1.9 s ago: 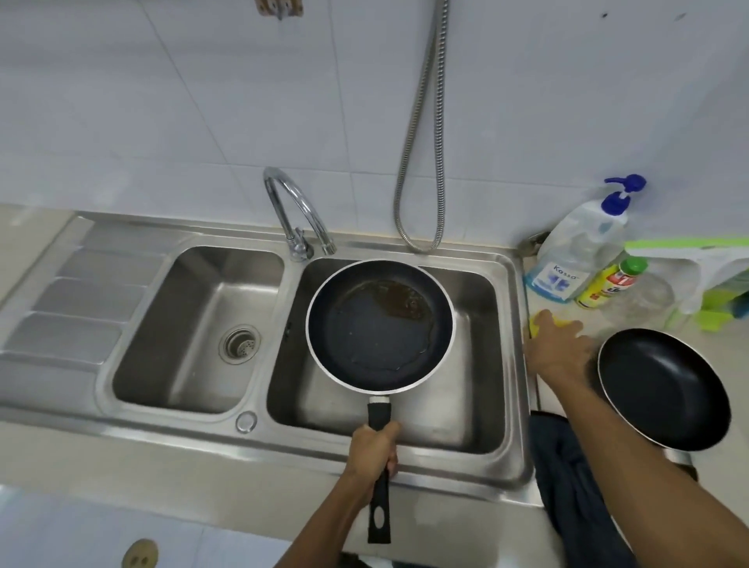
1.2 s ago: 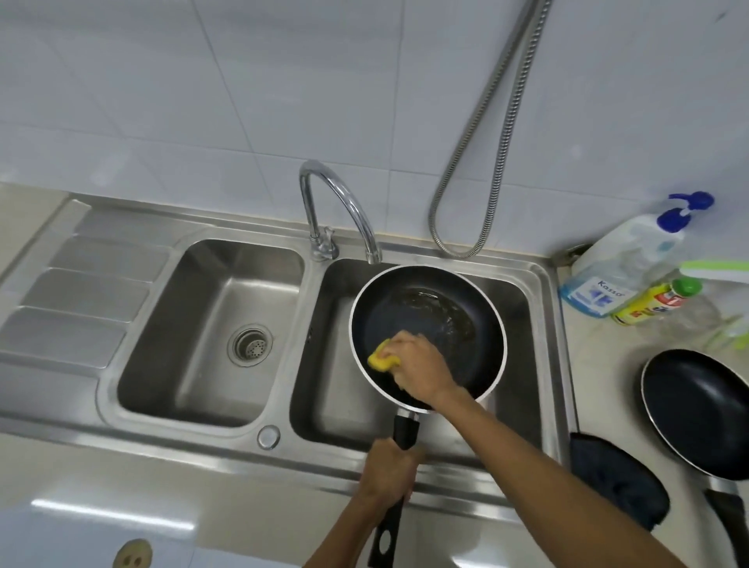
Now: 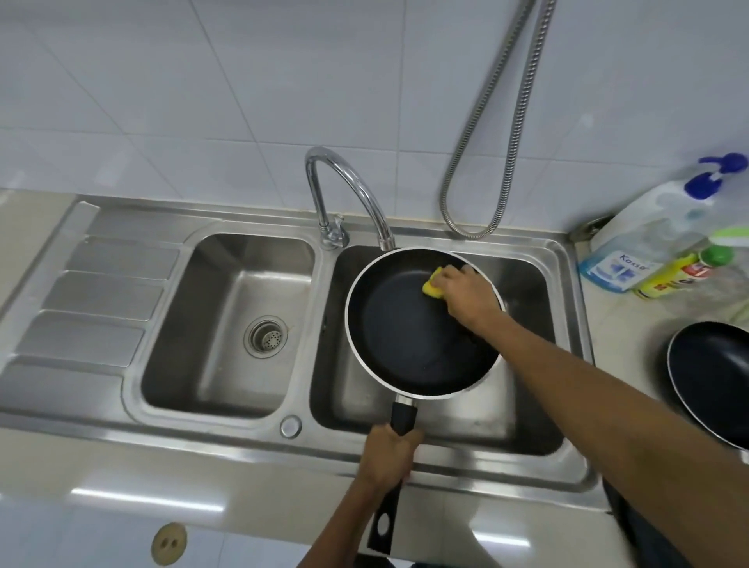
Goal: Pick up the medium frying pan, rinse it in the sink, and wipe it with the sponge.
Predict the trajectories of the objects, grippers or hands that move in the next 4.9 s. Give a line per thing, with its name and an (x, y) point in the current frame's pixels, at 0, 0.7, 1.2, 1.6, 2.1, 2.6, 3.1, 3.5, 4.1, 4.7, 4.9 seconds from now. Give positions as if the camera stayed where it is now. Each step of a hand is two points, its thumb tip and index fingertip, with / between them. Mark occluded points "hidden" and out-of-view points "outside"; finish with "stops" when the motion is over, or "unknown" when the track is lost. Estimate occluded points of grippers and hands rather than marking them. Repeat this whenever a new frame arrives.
black frying pan with purple exterior: (425, 322) (429, 317) (428, 320) (442, 319) (442, 316) (436, 321) (448, 327) (429, 327) (423, 335) (419, 332) (418, 330)
yellow sponge: (435, 283) (445, 328) (436, 290) (381, 344) (357, 307) (469, 286) (393, 310) (424, 357) (419, 327) (452, 326) (467, 331)
left hand: (419, 439)/(414, 451) (433, 429)/(433, 449) (433, 434)/(429, 451) (435, 430)/(434, 439) (429, 427)/(425, 440) (430, 431)/(429, 453) (441, 436)/(438, 453) (427, 433)/(422, 453) (420, 441)/(419, 459) (419, 437)/(420, 456) (421, 428)/(418, 443)
right hand: (455, 298)/(438, 280) (463, 347)/(444, 331) (451, 306)/(443, 284) (384, 354)/(378, 337) (381, 319)/(360, 312) (486, 302)/(472, 287) (407, 323)/(395, 312) (426, 381)/(426, 355) (421, 329)/(424, 325) (453, 308)/(456, 322) (464, 310)/(464, 314)

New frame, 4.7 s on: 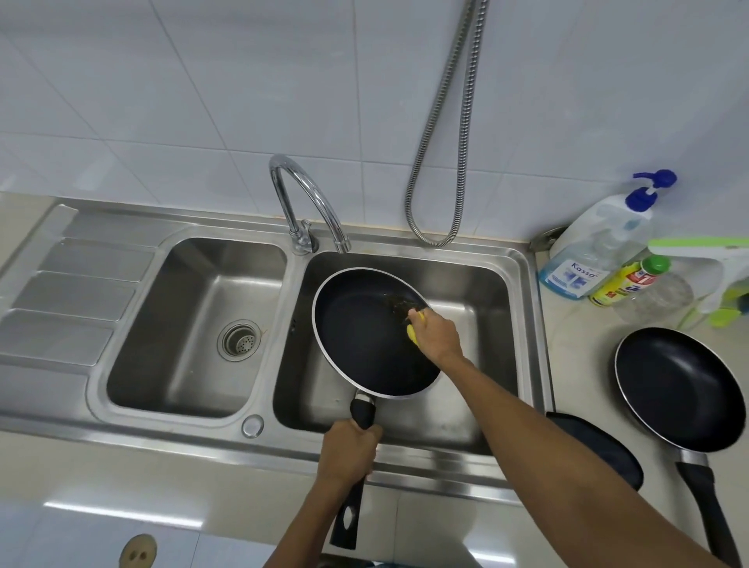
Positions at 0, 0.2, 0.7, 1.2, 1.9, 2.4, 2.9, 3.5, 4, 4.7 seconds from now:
black frying pan with purple exterior: (377, 333) (376, 331) (382, 340) (399, 325) (404, 327) (390, 331) (373, 324) (377, 318) (377, 322) (377, 335)
yellow sponge: (413, 329) (427, 334) (455, 330) (564, 316) (575, 337) stops
chrome faucet handle: (304, 234) (304, 234) (304, 234) (304, 234) (304, 234) (304, 234) (303, 239) (306, 253) stops
left hand: (373, 434)/(371, 453) (376, 426)/(372, 440) (374, 446)/(372, 440) (413, 410)/(409, 438) (380, 396)/(409, 429) (311, 298)/(306, 307) (292, 256)/(298, 247) (283, 304)/(299, 272) (284, 303)/(300, 272) (296, 288)/(301, 275)
right hand: (414, 312)/(419, 326) (425, 314)/(427, 318) (446, 325)/(454, 313) (555, 331)/(568, 322) (390, 392)/(374, 422) (394, 411)/(391, 443) (369, 419)/(383, 445) (376, 412)/(384, 438) (377, 416)/(384, 442) (388, 431)/(400, 457)

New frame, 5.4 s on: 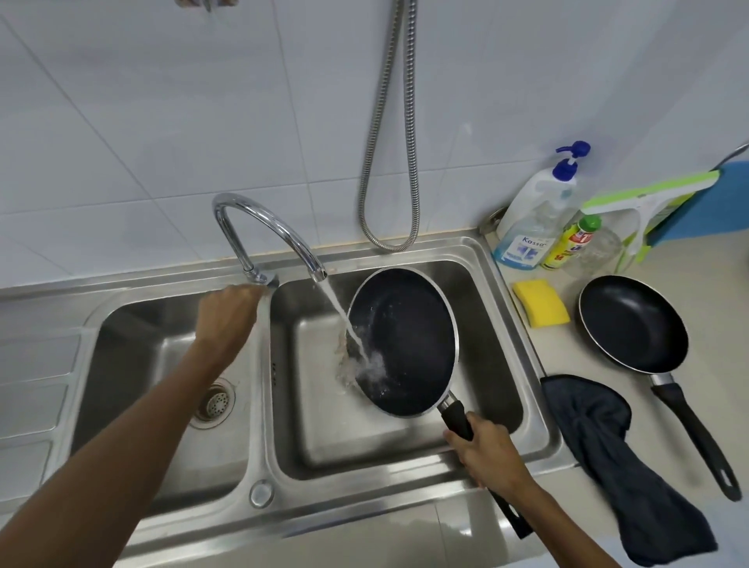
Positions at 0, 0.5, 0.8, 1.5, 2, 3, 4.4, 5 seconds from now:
black frying pan with purple exterior: (403, 342) (401, 333) (389, 328) (362, 347) (384, 355) (435, 384) (404, 331) (411, 329)
dark gray and blue cloth: (618, 468) (618, 468) (618, 468) (618, 468) (618, 468) (615, 448) (428, 386) (433, 308)
left hand: (242, 305)/(260, 295) (244, 271)/(253, 275) (290, 327)/(279, 314) (410, 405)/(405, 456) (429, 424)/(435, 458) (480, 464)/(475, 496) (423, 464)/(414, 472) (435, 444)/(425, 461)
right hand: (448, 435)/(457, 441) (454, 421)/(466, 411) (450, 414)/(461, 401) (409, 413)/(387, 457) (433, 431)/(415, 468) (596, 398)/(592, 378) (418, 396)/(408, 385) (437, 322)/(446, 310)

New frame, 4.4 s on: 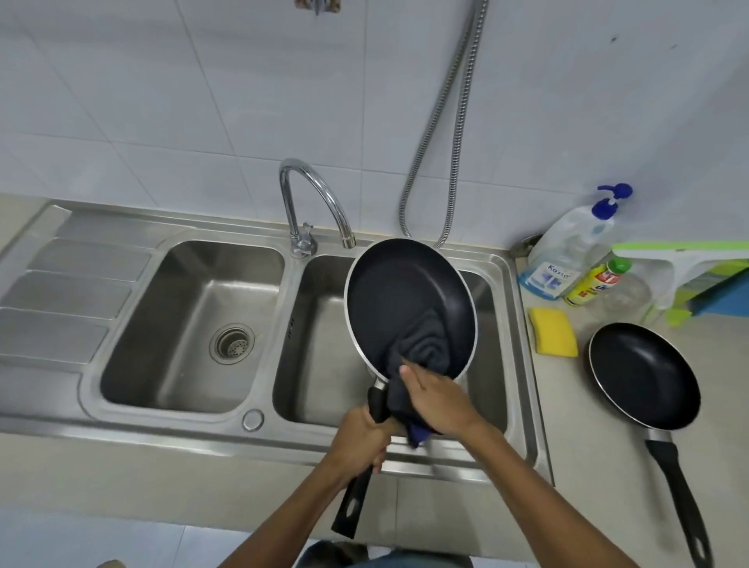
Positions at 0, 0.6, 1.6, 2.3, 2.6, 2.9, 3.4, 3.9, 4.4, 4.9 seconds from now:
black frying pan with purple exterior: (411, 312) (416, 311) (433, 347) (404, 336) (410, 328) (420, 326) (415, 309) (442, 317) (701, 339) outside
dark gray and blue cloth: (419, 365) (445, 304) (458, 331) (476, 325) (577, 430) (570, 442) (567, 448) stops
left hand: (396, 431)/(386, 433) (411, 416)/(398, 427) (405, 446)/(394, 452) (385, 438)/(375, 444) (395, 434)/(391, 437) (408, 435)/(402, 440) (441, 408)/(452, 443) (493, 420)/(490, 458) outside outside
right hand: (407, 370)/(402, 363) (445, 317)/(457, 311) (442, 348)/(458, 348) (507, 338)/(490, 331) (587, 409)/(591, 432) (553, 444)/(568, 446) (436, 442)/(404, 461) (501, 469)/(473, 510) outside outside

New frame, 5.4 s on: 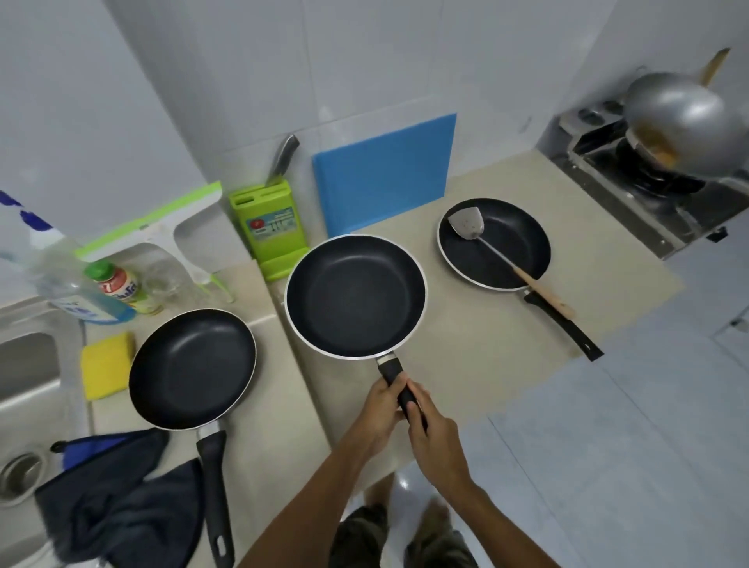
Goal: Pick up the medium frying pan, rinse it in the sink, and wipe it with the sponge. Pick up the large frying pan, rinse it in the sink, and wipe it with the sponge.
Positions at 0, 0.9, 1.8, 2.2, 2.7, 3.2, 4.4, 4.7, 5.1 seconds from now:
black frying pan with purple exterior: (356, 296) (360, 313) (369, 313) (363, 309) stops
black frying pan with silver rim: (494, 244) (494, 244) (494, 244) (494, 244) (494, 244) (494, 244) (426, 241) (241, 341) outside
metal spatula with wooden handle: (510, 263) (510, 263) (510, 263) (510, 263) (510, 263) (510, 263) (453, 280) (272, 396) outside
left hand: (405, 376)/(419, 388) (412, 385)/(421, 395) (420, 385)/(430, 394) (422, 381)/(391, 399) (513, 323)/(478, 304) (557, 294)/(531, 312) (527, 342)/(534, 355) (367, 488)/(377, 505) outside
right hand: (411, 406)/(406, 377) (421, 414)/(417, 389) (427, 413)/(424, 394) (434, 408)/(432, 395) (537, 321)/(545, 308) (576, 295)/(567, 306) (557, 369)/(529, 398) (400, 558)/outside outside

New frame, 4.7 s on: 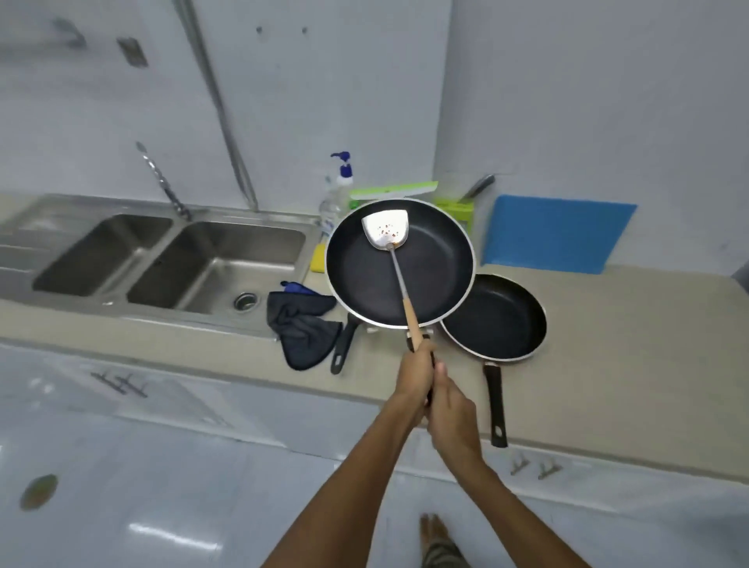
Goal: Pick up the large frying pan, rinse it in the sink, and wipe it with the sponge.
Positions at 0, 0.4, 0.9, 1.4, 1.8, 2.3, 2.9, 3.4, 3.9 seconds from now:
black frying pan with silver rim: (400, 262) (234, 273) (207, 247) (207, 253) stops
metal spatula with wooden handle: (404, 293) (236, 301) (198, 261) (194, 261) (185, 260) (179, 255) (172, 251) (187, 249) (227, 271)
left hand: (436, 349)/(437, 360) (266, 341)/(270, 352) (198, 276)/(223, 283) (193, 278)/(198, 292) (177, 272)/(183, 293) (175, 271)/(169, 291) (159, 260)/(181, 280) (156, 258)/(171, 292) (174, 263)/(179, 287)
right hand: (442, 364)/(417, 394) (259, 350)/(249, 374) (201, 286)/(215, 301) (182, 284)/(196, 293) (148, 270)/(171, 287) (157, 268)/(163, 285) (154, 258)/(174, 272) (178, 275)/(183, 275) (216, 297)/(216, 297)

